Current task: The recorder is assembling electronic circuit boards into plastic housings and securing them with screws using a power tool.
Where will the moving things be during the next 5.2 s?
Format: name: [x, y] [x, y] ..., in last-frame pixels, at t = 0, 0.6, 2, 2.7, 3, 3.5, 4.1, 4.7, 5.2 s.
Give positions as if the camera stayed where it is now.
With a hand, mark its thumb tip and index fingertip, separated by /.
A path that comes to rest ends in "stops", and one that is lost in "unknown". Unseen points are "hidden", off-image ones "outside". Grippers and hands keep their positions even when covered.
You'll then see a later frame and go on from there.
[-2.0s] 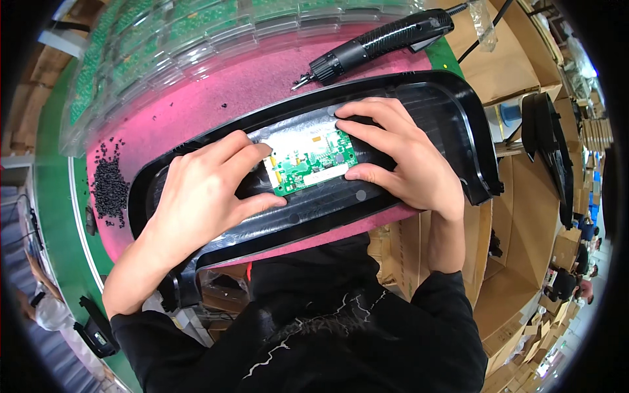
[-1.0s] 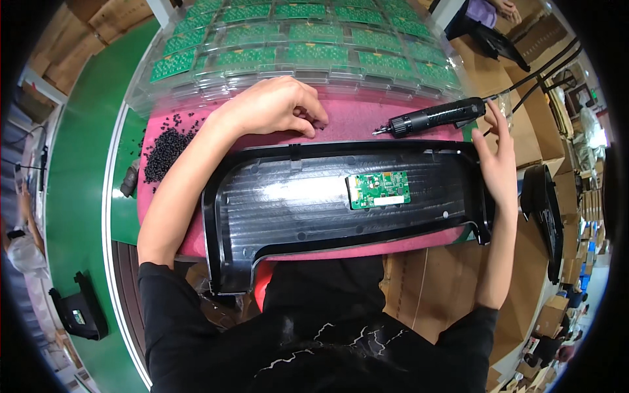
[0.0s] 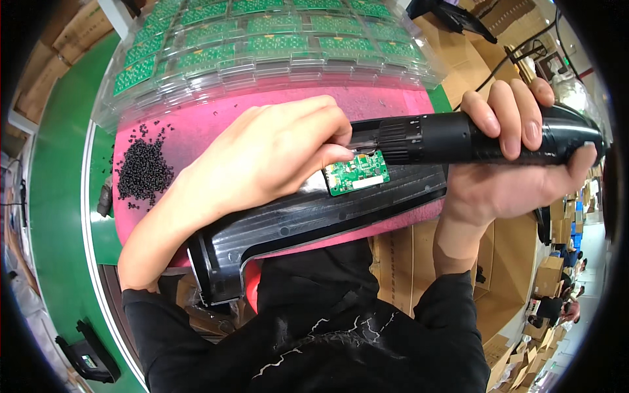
black electric screwdriver: [482, 138] [466, 218] [463, 116] [461, 114] [459, 165] [454, 164] [433, 119] [408, 98] [423, 158]
left hand: [332, 157]/[327, 137] [358, 210]/[336, 222] [317, 194]/[313, 182] [316, 191]/[307, 183] [336, 184]/[331, 170] [342, 176]/[342, 163] [314, 119]/[312, 113] [322, 139]/[312, 125] [326, 168]/[326, 154]
right hand: [589, 151]/[546, 95] [569, 263]/[567, 214] [506, 106]/[441, 87] [502, 105]/[444, 85] [572, 186]/[534, 136] [572, 215]/[551, 146] [512, 153]/[412, 98] [429, 107]/[347, 93] [563, 224]/[510, 132]

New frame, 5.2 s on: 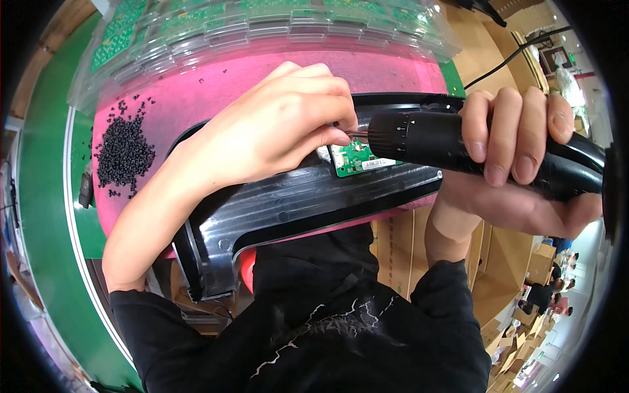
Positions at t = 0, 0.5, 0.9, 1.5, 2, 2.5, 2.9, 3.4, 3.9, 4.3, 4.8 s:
black electric screwdriver: [477, 147] [481, 170] [493, 177] [472, 154] [479, 177] [492, 183] [497, 194] [515, 138] [512, 128] [477, 91] [425, 70]
black plastic housing: [319, 182] [319, 182] [323, 176] [316, 184] [324, 186] [324, 186] [324, 186] [333, 180] [343, 174] [343, 172] [339, 151]
green circuit board: [362, 157] [362, 157] [362, 157] [362, 157] [362, 157] [362, 157] [362, 157] [362, 157] [362, 157] [362, 157] [351, 148]
left hand: [335, 143]/[336, 127] [359, 164]/[358, 153] [339, 109]/[337, 108] [337, 122]/[334, 108] [346, 155]/[348, 144] [348, 169]/[350, 152] [350, 186]/[359, 151] unknown
right hand: [592, 241]/[567, 136] [577, 258]/[572, 163] [573, 267]/[535, 154] [518, 234]/[406, 117] [580, 265]/[565, 163] [574, 273]/[580, 181] [577, 271]/[580, 189] [557, 156]/[491, 102] [539, 157]/[469, 105] [503, 60]/[483, 60] [552, 128]/[548, 109]

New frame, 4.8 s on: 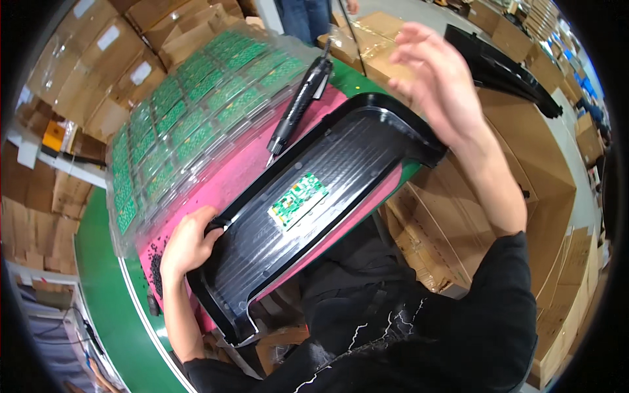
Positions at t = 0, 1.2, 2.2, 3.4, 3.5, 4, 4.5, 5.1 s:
black electric screwdriver: [300, 103] [300, 103] [300, 103] [300, 103] [300, 103] [300, 103] [300, 103] [322, 95]
black plastic housing: [295, 206] [128, 358] [142, 378] stops
green circuit board: [298, 200] [129, 371] [142, 386] stops
black plastic housing: hidden [501, 69] [290, 231] [305, 217] [304, 217] [294, 219] [278, 234] [280, 224]
green circuit board: hidden [134, 205] [138, 199] [305, 202] [304, 201] [298, 200] [289, 202] [268, 204]
left hand: [218, 236]/[214, 218] [131, 379]/[135, 374] [134, 214]/[120, 196] [284, 238]/[270, 203] [284, 237]/[270, 202] [285, 236]/[269, 199] [272, 222]/[250, 196] [178, 276]/[176, 263]
right hand: [410, 41]/[401, 27] [528, 72]/[528, 59] [362, 235]/[324, 245] [337, 200]/[312, 167] [336, 200]/[311, 167] [332, 196]/[310, 164] [342, 187]/[311, 155] [328, 61]/[327, 51]

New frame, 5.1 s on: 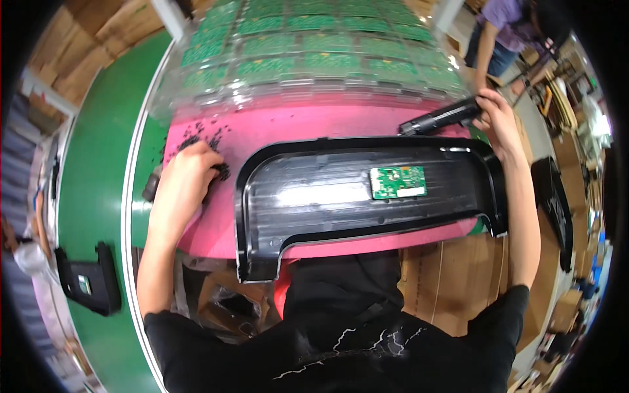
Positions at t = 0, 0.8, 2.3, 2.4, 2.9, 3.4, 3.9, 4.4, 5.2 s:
black electric screwdriver: [444, 116] [484, 133] [482, 177] [485, 175] [493, 137] [481, 126] [483, 133] [477, 190] [466, 177]
left hand: [210, 177]/[217, 161] [383, 142]/[390, 135] [368, 172]/[385, 159] [353, 155]/[378, 149] [364, 165]/[362, 159] [365, 191]/[364, 180] [363, 193]/[363, 184] [382, 190]/[384, 169] [369, 174]/[376, 163]
right hand: [474, 100]/[474, 90] [561, 118]/[523, 87] [567, 237]/[543, 166] [571, 231]/[543, 163] [522, 112]/[487, 96] [516, 111]/[493, 117] [520, 128]/[466, 109] [575, 266]/[564, 196] [546, 264]/[525, 167]

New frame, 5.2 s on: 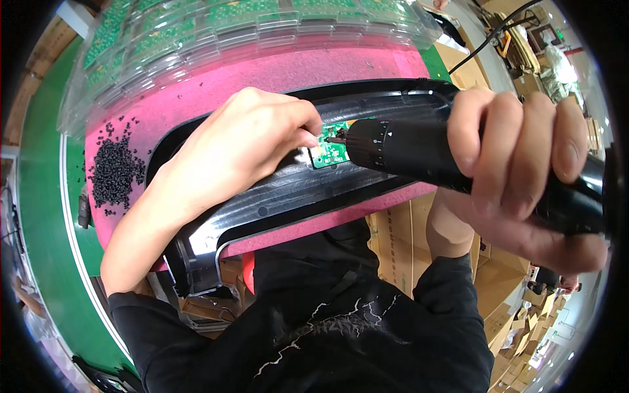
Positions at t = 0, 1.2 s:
black electric screwdriver: [467, 162] [357, 52]
left hand: [309, 144]/[317, 127] [282, 136]/[295, 124]
right hand: [562, 297]/[566, 163] [351, 11]/[307, 32]

